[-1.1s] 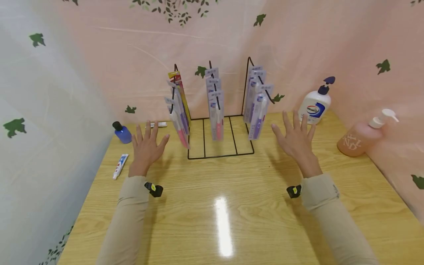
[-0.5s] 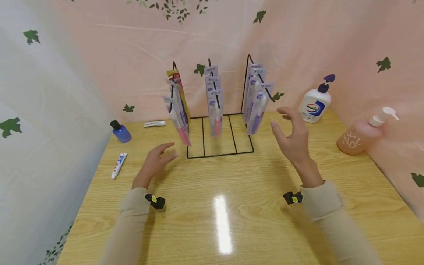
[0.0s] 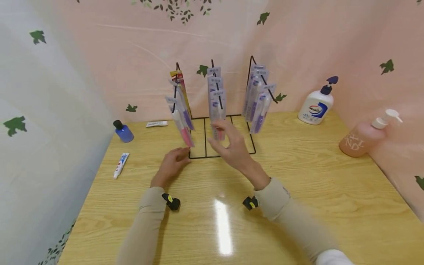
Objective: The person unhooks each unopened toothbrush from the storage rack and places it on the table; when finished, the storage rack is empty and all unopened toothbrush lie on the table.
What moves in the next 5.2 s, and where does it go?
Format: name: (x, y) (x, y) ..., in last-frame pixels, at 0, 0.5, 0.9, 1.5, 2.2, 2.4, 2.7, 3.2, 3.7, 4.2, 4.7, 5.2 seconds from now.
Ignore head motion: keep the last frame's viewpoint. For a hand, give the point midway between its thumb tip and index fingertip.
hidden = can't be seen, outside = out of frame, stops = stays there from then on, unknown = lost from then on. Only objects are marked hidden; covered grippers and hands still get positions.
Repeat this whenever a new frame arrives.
packaged pink toothbrush: (180, 122) (178, 119) (184, 121) (188, 130) (215, 182) (213, 191) (214, 194) (210, 199) stops
packaged purple toothbrush: (184, 107) (184, 107) (184, 107) (184, 107) (184, 107) (184, 107) (184, 107) (184, 107) (184, 107) (180, 108) (183, 118) (191, 133)
right hand: (211, 131) (182, 126) (189, 126) (196, 137) (215, 171) (212, 179) (211, 183) (210, 187) (190, 131) (185, 110) (189, 114) (194, 127)

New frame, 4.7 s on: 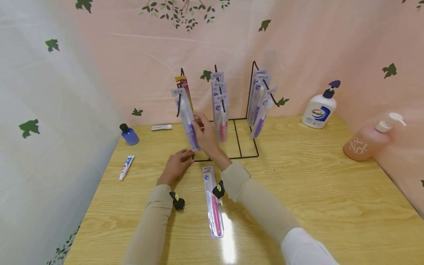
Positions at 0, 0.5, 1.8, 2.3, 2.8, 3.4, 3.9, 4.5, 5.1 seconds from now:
packaged purple toothbrush: (187, 120) (194, 133) (230, 181) (234, 197) (233, 201) (233, 205) stops
blue toothbrush in yellow pack: (187, 96) (187, 96) (187, 96) (187, 96) (187, 96) (187, 96) (186, 102) (182, 107) (182, 116)
right hand: (193, 117) (198, 129) (232, 172) (236, 186) (233, 183) (197, 139) (193, 114) (188, 104) (187, 108)

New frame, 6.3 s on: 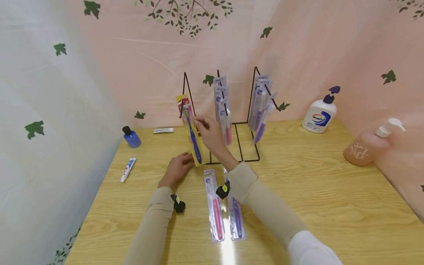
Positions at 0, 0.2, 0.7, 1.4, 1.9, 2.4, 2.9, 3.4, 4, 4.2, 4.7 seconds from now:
blue toothbrush in yellow pack: (191, 131) (192, 136) (196, 147) (242, 179) (254, 198) (253, 203) (251, 205) stops
packaged pink toothbrush: (225, 122) (225, 122) (225, 122) (225, 122) (225, 122) (225, 122) (225, 122) (225, 122) (226, 138) (228, 141) (246, 156)
right hand: (194, 121) (194, 125) (198, 136) (242, 165) (257, 182) (255, 189) (252, 177) (229, 130) (229, 130) (231, 136) (247, 148)

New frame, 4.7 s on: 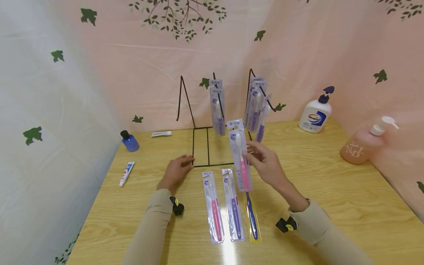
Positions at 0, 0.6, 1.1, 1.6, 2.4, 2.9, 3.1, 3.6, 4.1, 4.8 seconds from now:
packaged pink toothbrush: (240, 156) (267, 196) (267, 201) (268, 207) stops
packaged purple toothbrush: (218, 112) (218, 112) (218, 112) (218, 112) (219, 125) (226, 145) (234, 152) (285, 188) (287, 201) (289, 204)
right hand: (243, 149) (267, 180) (266, 183) (230, 133) (223, 118) (231, 137) (238, 143) (286, 170) (287, 184) (239, 139)

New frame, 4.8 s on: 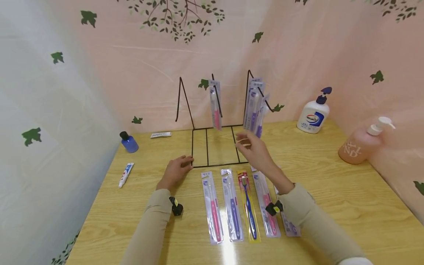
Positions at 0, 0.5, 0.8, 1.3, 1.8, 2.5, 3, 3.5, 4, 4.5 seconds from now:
packaged pink toothbrush: (216, 105) (216, 106) (217, 112) (224, 135) (239, 152) (308, 192) (307, 201) stops
packaged purple toothbrush: (262, 120) (262, 120) (262, 120) (262, 120) (262, 120) (262, 120) (262, 120) (262, 120) (257, 122) (269, 138)
right hand: (237, 139) (219, 107) (221, 108) (229, 130) (243, 148) (305, 180) (305, 186) (279, 133) (262, 119) (274, 130)

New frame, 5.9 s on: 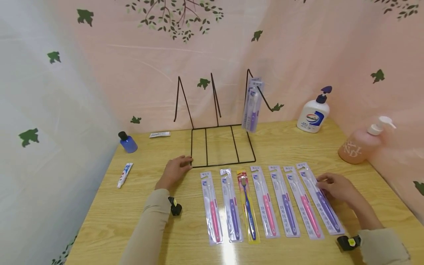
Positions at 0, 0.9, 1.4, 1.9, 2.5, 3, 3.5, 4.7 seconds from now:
packaged purple toothbrush: (253, 110) (253, 110) (253, 111) (262, 123) (279, 142) (322, 162) (337, 194) hidden
right hand: (317, 182) (267, 111) (258, 107) (267, 118) (286, 136) (325, 149) (332, 176) (288, 138)

